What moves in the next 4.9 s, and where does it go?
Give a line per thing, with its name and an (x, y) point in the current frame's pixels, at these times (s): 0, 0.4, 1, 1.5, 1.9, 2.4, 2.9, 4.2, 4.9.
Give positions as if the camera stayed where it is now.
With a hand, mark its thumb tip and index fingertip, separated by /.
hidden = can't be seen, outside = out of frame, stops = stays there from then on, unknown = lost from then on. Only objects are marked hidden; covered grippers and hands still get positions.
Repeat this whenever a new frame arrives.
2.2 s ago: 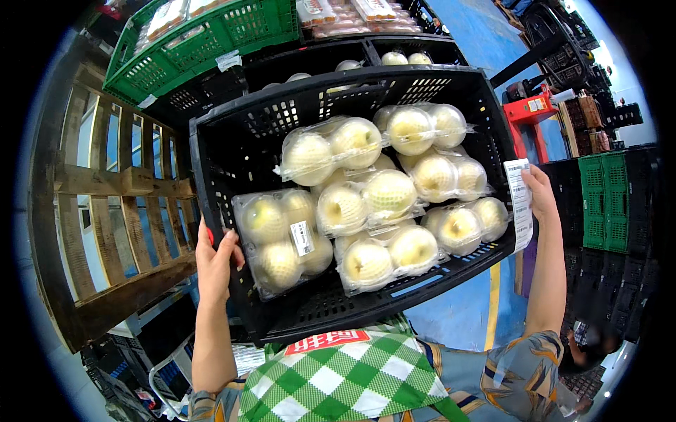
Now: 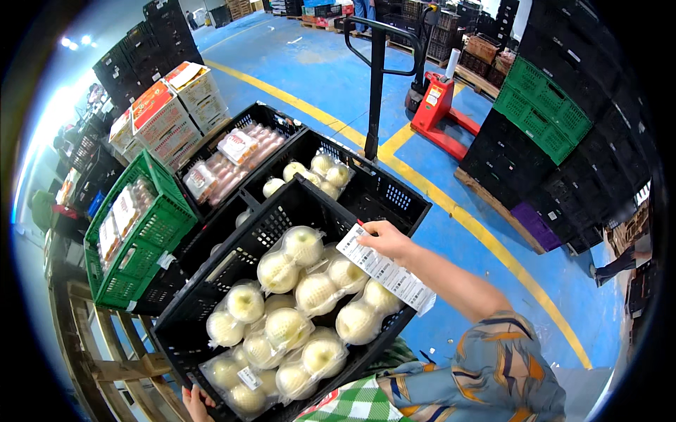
strip of white printed labels: (386, 270) (378, 262) (466, 242) (467, 268) (462, 269) (437, 256) (434, 254) (444, 256) (464, 245)
clear four-pack of pears: (331, 172) (331, 172) (331, 172) (323, 180) (322, 185) (321, 179) (325, 180) (335, 191) (353, 201)
left hand: (197, 385)/(197, 388) (174, 354)/(155, 344) (352, 169)/(353, 174) (319, 185)/(325, 190) (319, 201)/(333, 196) (322, 194)/(332, 184) (327, 194)/(326, 183) (335, 202)/(338, 195) (357, 207)/(359, 204)
right hand: (357, 242)/(356, 243) (354, 230)/(350, 232) (473, 229)/(466, 229) (486, 256)/(480, 257) (486, 256)/(481, 258) (483, 252)/(475, 256) (480, 251)/(472, 253) (477, 246)/(473, 248) (479, 232)/(472, 230)

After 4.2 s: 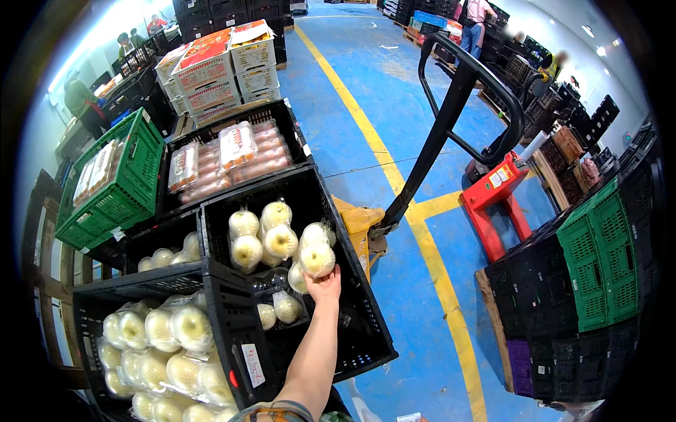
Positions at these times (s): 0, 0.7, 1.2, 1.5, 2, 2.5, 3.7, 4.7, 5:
strip of white printed labels: (370, 411) outside (427, 342) (471, 293) outside outside (131, 420) (148, 411) (148, 409)
clear four-pack of pears: (313, 256) (321, 284) (318, 296) (356, 307) (161, 407) (135, 373) (98, 375) stops
left hand: (303, 270)/(314, 261) (319, 296)/(327, 290) (328, 312)/(329, 300) (355, 340)/(364, 324) outside/(165, 403) (128, 387)/(141, 372) (125, 411)/(122, 403) (104, 376)/(95, 361) (109, 383)/(99, 366)
right hand: outside outside/(416, 414) (477, 298)/(468, 290) (516, 265)/(503, 253) outside outside (127, 410)/(134, 412) (137, 390)/(142, 391) (137, 385)/(140, 387)

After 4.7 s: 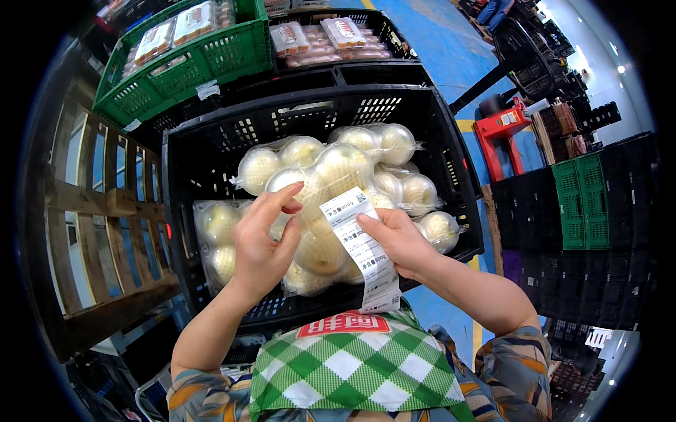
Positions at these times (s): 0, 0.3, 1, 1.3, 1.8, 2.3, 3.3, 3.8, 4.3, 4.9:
strip of white printed labels: (365, 248) (361, 246) (363, 247) (368, 247) (364, 286) (289, 323) (178, 344) (251, 327) (229, 272) (236, 283)
clear four-pack of pears: (320, 206) (320, 206) (320, 206) (320, 206) (320, 206) (337, 219) (329, 217) (351, 208) (397, 204) (245, 142)
clear four-pack of pears: (224, 243) (224, 243) (224, 243) (224, 243) (224, 243) (224, 243) (224, 243) (224, 243) (249, 238) (253, 244)
left hand: (292, 221)/(300, 185) (294, 233)/(316, 188) (306, 235)/(335, 184) (309, 236)/(334, 191) (322, 261)/(339, 217) (235, 310)/(259, 304) (170, 351)/(162, 342) (251, 312)/(241, 309) (225, 201)/(218, 196) (228, 228)/(228, 223)
right hand: (360, 216)/(347, 225) (355, 211)/(342, 221) (355, 211)/(343, 223) (369, 245)/(360, 249) (389, 296)/(380, 284) (367, 236)/(361, 212) (375, 249)/(369, 255) (394, 230)/(390, 221) (456, 202)/(457, 199) (316, 104)/(307, 84)

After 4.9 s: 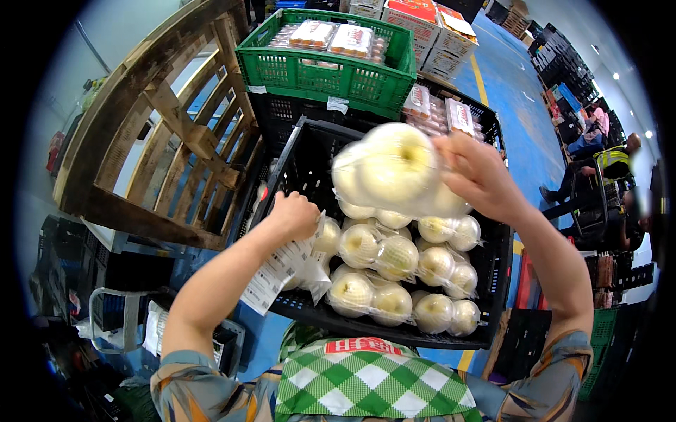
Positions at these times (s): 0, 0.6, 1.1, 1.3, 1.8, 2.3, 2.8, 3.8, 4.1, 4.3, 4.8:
black plastic crate of packed pears: (380, 237) (380, 237) (380, 237) (380, 237) (380, 237) (380, 237) (380, 237) (385, 250) (378, 248) (378, 248) (369, 248)
strip of white printed labels: (283, 269) (317, 283) (329, 293) (322, 289) (232, 304) (192, 350) (200, 347) (240, 250) (250, 241) (253, 239) (239, 222)
clear four-pack of pears: (399, 172) (323, 156) (306, 194) (307, 199) (312, 182) stops
clear four-pack of pears: (317, 248) (291, 251) (290, 260) (284, 257) (303, 255) stops
left hand: (307, 223)/(307, 220) (321, 239)/(320, 237) (338, 252)/(334, 247) (334, 250)/(331, 246) (174, 261)/(198, 266) (117, 363)/(131, 351) (132, 342)/(155, 337) (237, 213)/(243, 213) (254, 197)/(259, 202) (264, 190)/(267, 195) (249, 186)/(250, 187)
right hand: (451, 175)/(454, 159) (343, 131)/(342, 120) (310, 173)/(309, 171) (300, 177)/(300, 177) (484, 215)/(486, 197) (406, 259)/(404, 252) (337, 226)/(325, 216) (501, 263)/(519, 247) (487, 278)/(491, 269) (486, 280)/(488, 270) (477, 276)/(480, 272)

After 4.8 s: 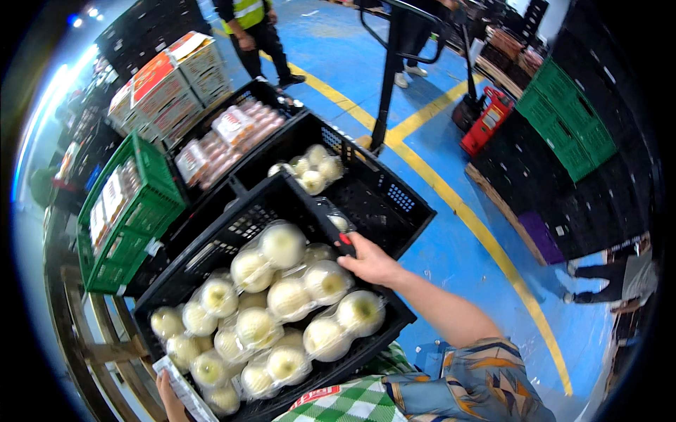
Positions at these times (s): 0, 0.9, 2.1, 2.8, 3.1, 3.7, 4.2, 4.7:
black plastic crate of packed pears: (269, 311) (263, 312) (268, 318) (284, 297) (289, 323) (382, 402) (376, 415) (382, 404)
strip of white printed labels: (185, 390) (189, 394) (192, 386) hidden hidden outside outside outside
left hand: (164, 370)/(167, 367) (165, 369)/(169, 367) (170, 357)/(175, 357) (277, 293)/(279, 291) (204, 345)/(207, 341) outside outside outside
right hand: (340, 259)/(345, 245) (341, 263)/(341, 240) (357, 264)/(363, 264) (353, 278)/(356, 266) (384, 287)/(380, 274) (488, 327)/(485, 320) (451, 344)/(451, 341) (456, 350)/(459, 348)

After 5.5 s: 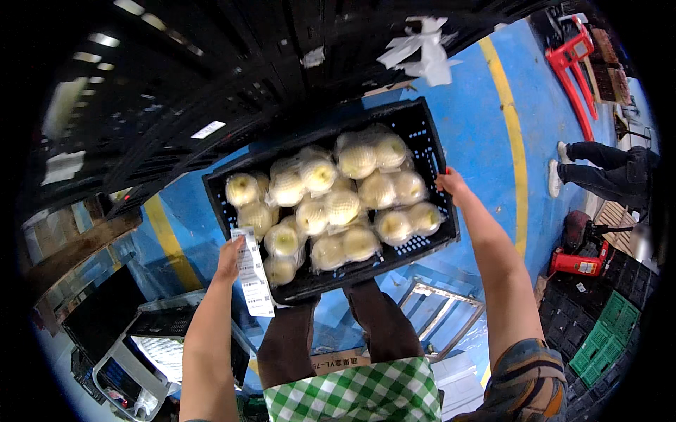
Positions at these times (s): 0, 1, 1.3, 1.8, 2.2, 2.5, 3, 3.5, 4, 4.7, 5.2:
strip of white printed labels: (252, 274) (329, 395) outside outside hidden hidden (198, 193) (250, 91) (136, 302) (144, 50) (71, 252)
black plastic crate of packed pears: (137, 95) (137, 95) (137, 95) (137, 95) (137, 95) (137, 95) (212, 12) (219, 12) (183, 78) (174, 91) (163, 127)
left hand: (241, 237)/(246, 239) (323, 393)/(333, 379) outside outside unknown
right hand: (436, 176)/(435, 175) (343, 413)/(328, 382) outside outside unknown

